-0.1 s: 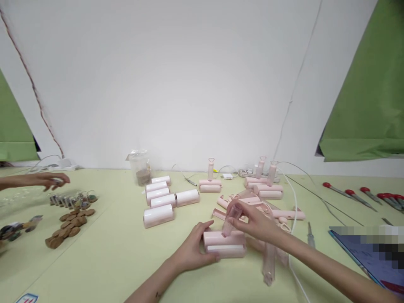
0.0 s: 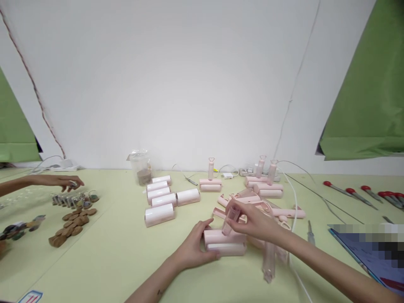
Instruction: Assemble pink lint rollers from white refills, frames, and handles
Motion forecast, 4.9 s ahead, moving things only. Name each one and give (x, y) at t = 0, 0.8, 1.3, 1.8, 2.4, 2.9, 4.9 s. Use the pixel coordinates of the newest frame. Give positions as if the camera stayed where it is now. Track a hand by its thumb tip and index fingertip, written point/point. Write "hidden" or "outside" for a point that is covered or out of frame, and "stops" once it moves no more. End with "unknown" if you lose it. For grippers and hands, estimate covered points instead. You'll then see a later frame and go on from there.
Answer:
pink lint roller head with white roll: (225, 241) (222, 247) (224, 248) (229, 248) (230, 250) (230, 250) (237, 253)
translucent roller cover: (226, 252) (227, 256) (226, 261) (230, 260) (230, 261) (230, 263) (235, 264)
translucent pink handle tube: (230, 219) (229, 221) (224, 227) (226, 222) (226, 223) (228, 226) (229, 229)
pink handle insert with loop: (282, 223) (282, 223) hidden hidden (278, 216) (230, 209) (229, 209)
left hand: (217, 258)/(213, 219) (228, 269)/(205, 225) (218, 269)/(204, 215) (244, 211)/(236, 224) (246, 213)/(231, 225) (250, 229)/(233, 226) (222, 204)/(228, 230)
right hand: (229, 221)/(229, 220) (225, 217)/(233, 221) (245, 196)/(243, 199) (272, 205)/(265, 206) (285, 218)/(280, 219) (231, 208)/(224, 207) (218, 208)/(211, 212)

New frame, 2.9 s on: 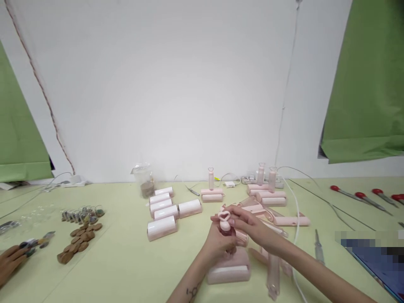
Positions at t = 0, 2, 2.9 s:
pink lint roller head with white roll: (229, 263) (234, 267) (236, 271)
translucent pink handle tube: (227, 238) (226, 241) (228, 248)
left hand: (247, 240)/(232, 237) (218, 216)/(227, 241) (219, 223)/(229, 251)
right hand: (227, 219)/(221, 218) (215, 220)/(209, 223) unknown

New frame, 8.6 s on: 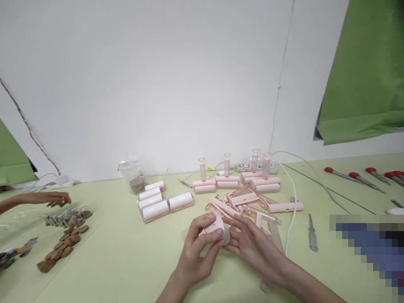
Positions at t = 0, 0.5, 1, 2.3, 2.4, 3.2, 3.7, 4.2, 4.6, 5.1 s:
white refill roll: (222, 233) (244, 217) (243, 227) (204, 227) (205, 228) hidden hidden (205, 273) (210, 231) (198, 263)
translucent roller cover: (187, 235) (187, 235) (187, 235) (187, 235) (187, 235) (187, 235) (187, 235) (187, 235) (187, 235) (200, 267)
pink roller frame: (216, 226) (249, 221) (247, 237) (214, 233) (216, 234) hidden hidden (219, 258) (216, 218) (199, 245)
left hand: (216, 242)/(224, 234) outside/(215, 280) (217, 248)/(201, 211) (202, 210)/(195, 203) (203, 211)/(196, 204) unknown
right hand: (235, 216)/(223, 218) (250, 212)/(238, 197) (242, 235)/(239, 198) (218, 217)/(215, 216) (217, 219)/(216, 219) unknown

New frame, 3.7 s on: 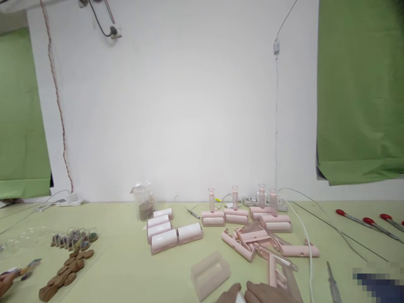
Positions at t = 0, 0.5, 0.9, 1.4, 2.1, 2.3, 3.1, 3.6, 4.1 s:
white refill roll: hidden outside (227, 256) (213, 298) (220, 299) (220, 296) (218, 298) (222, 302) (228, 300)
translucent roller cover: (210, 274) (210, 274) (210, 274) outside outside outside outside outside outside
pink roller frame: hidden (235, 295) (230, 246) (212, 280) (218, 280) (218, 280) (218, 284) (219, 284) (229, 283)
translucent pink handle tube: hidden hidden hidden hidden (279, 251) (273, 242) (218, 258) (217, 261) (219, 256)

